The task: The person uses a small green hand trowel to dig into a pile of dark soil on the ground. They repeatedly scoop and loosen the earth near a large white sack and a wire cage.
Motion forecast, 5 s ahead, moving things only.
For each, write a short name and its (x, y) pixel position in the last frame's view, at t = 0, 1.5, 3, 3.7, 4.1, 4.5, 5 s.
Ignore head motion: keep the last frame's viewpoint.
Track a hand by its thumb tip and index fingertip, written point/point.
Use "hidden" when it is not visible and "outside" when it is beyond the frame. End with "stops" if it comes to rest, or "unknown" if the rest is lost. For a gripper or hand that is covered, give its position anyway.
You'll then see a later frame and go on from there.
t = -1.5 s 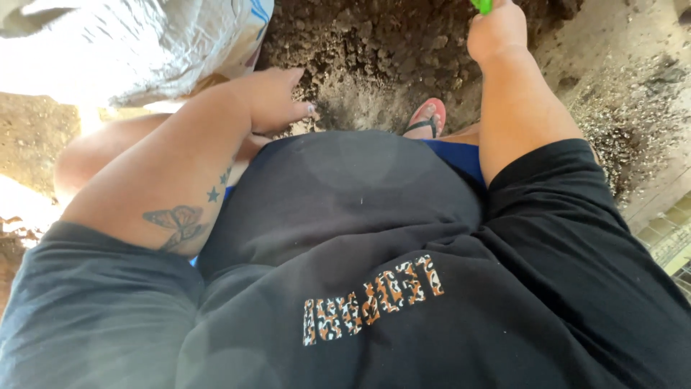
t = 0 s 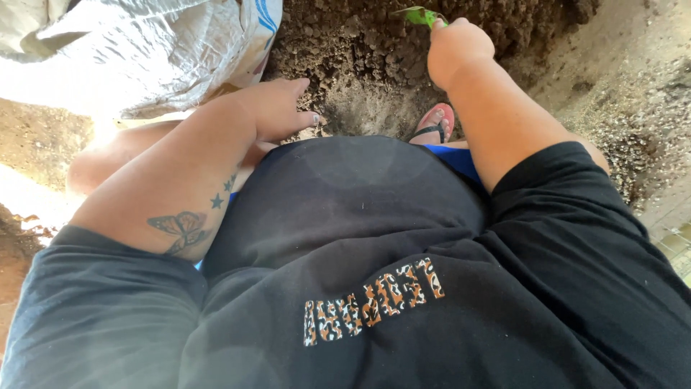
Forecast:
small green hand trowel: (422, 16) (423, 29) (423, 47) (416, 25) (415, 28) (426, 33) (424, 40)
right hand: (453, 57)/(437, 14) (446, 63)/(437, 29) (455, 65)/(447, 41) (448, 64)/(437, 21) (445, 66)/(434, 29) (459, 61)/(447, 32) (449, 62)/(445, 46)

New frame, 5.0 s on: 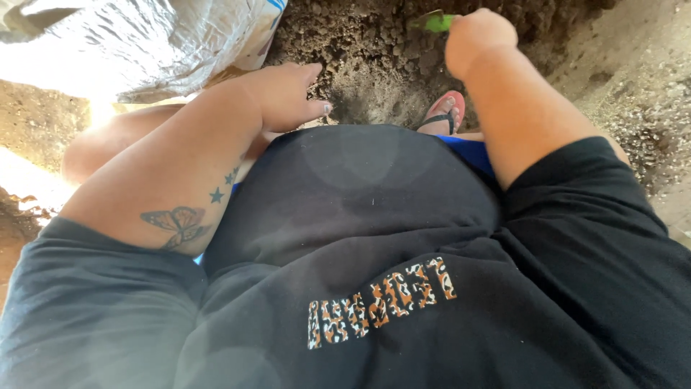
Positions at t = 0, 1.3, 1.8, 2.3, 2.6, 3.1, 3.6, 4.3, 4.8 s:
small green hand trowel: (437, 23) (428, 25) (462, 7) (429, 22) (390, 89) (401, 45) (405, 78) outside (401, 70)
left hand: (327, 106)/(318, 64) (323, 112)/(314, 73) (327, 106)/(321, 68) (325, 109)/(315, 72) (324, 109)/(315, 69) (321, 104)/(314, 64) (324, 110)/(317, 70) (322, 110)/(314, 71) (321, 111)/(313, 78)
right hand: (462, 48)/(459, 31) (431, 37)/(438, 47) (479, 34)/(481, 9) (489, 44)/(455, 44) (427, 99)/(443, 99) (425, 62)/(451, 61) (433, 100)/(459, 85) (457, 9)/(480, 5) (429, 84)/(439, 84)

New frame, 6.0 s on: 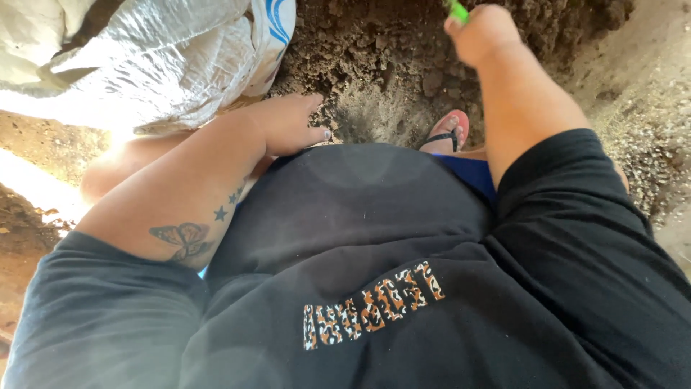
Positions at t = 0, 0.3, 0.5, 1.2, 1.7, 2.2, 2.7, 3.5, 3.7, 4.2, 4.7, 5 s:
small green hand trowel: (457, 10) (415, 62) (424, 121) (432, 64) (451, 41) (410, 92) (437, 48) (438, 89) (433, 85) (427, 83) (429, 89) (438, 59)
right hand: (446, 21)/(472, 35) (439, 87)/(462, 70) (447, 113)/(467, 103) (447, 78)/(479, 88) (471, 57)/(491, 58) (435, 106)/(453, 89) (456, 82)/(479, 72) (504, 81)/(461, 88) (457, 93)/(460, 75) (488, 83)/(450, 88) (461, 107)/(464, 99) (470, 82)/(469, 78)

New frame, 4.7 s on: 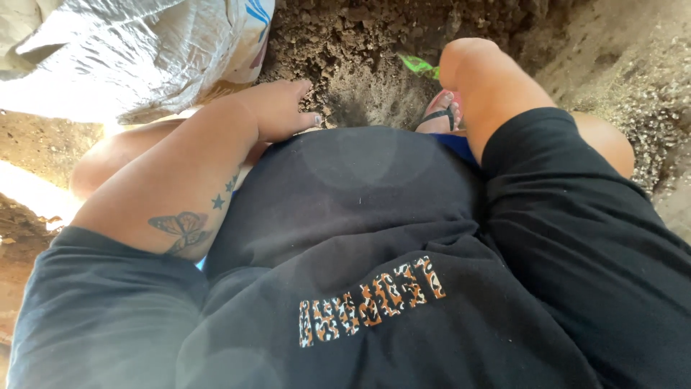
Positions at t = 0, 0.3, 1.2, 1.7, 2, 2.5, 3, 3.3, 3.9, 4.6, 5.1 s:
small green hand trowel: (419, 66) (426, 33) (393, 69) (440, 5) (376, 52) (419, 4) (429, 86) (428, 9) outside outside outside
right hand: (452, 83)/(456, 73) (460, 55)/(459, 51) (435, 81)/(429, 85) (445, 17)/(459, 16) (396, 64)/(409, 54) (436, 26)/(449, 10) (451, 81)/(462, 70) (453, 32)/(461, 21) (471, 33)/(470, 39) (469, 9)/outside outside

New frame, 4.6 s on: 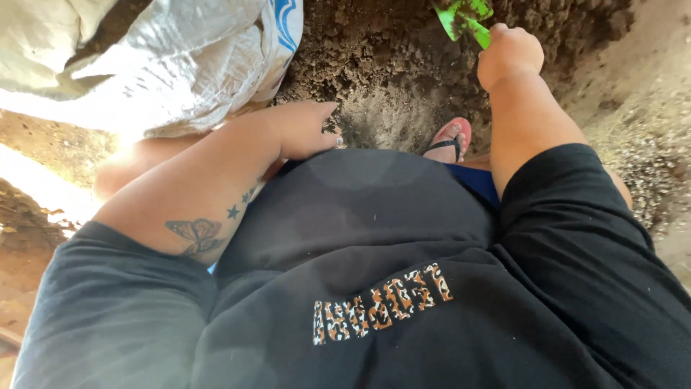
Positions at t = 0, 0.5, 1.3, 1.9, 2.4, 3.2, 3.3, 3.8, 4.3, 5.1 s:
small green hand trowel: (465, 17) outside outside (427, 85) (426, 89) outside outside outside (418, 94) (414, 101)
left hand: (339, 138)/(335, 102) (339, 149)/(335, 108) (334, 151)/(329, 116) (331, 138)/(314, 103) (327, 124)/(306, 93) (327, 132)/(309, 103) (325, 133)/(311, 99) (327, 126)/(307, 97) (313, 126)/(305, 104) (291, 123)/(305, 105)
right hand: (484, 51)/(498, 35) (469, 18)/outside (441, 5)/outside (449, 103)/(459, 105) (456, 91)/(467, 100) (465, 126)/(464, 108) (461, 127)/(463, 110) (432, 90)/(442, 78) (446, 110)/(452, 112) (441, 117)/(452, 111)

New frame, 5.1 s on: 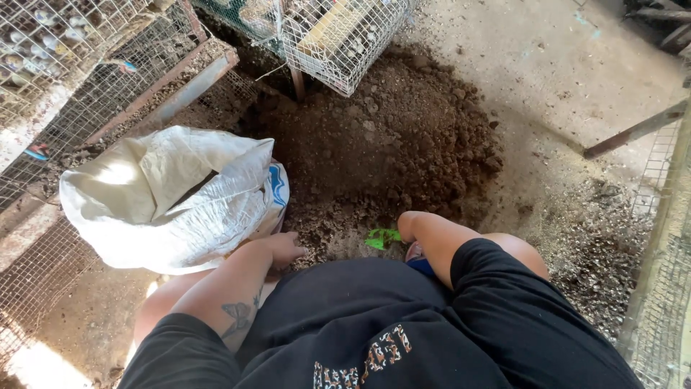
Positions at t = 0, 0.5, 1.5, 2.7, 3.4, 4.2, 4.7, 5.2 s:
small green hand trowel: (382, 238) (384, 230) (391, 243) (381, 250) (382, 250) (382, 240) (355, 227) (376, 218)
left hand: (288, 263)/(298, 249) (312, 253)/(299, 240) (325, 251)/(304, 216) (317, 250)/(301, 232) (316, 255)/(301, 236) (316, 254)/(305, 236) (308, 247)/(302, 224) (316, 245)/(303, 227)
right hand: (406, 245)/(413, 239) (390, 228)/(402, 230) (401, 239)/(402, 234) (390, 241)/(402, 241) (385, 247)/(394, 242) (394, 237)/(397, 240) (378, 240)/(390, 239) (398, 229)/(401, 229)

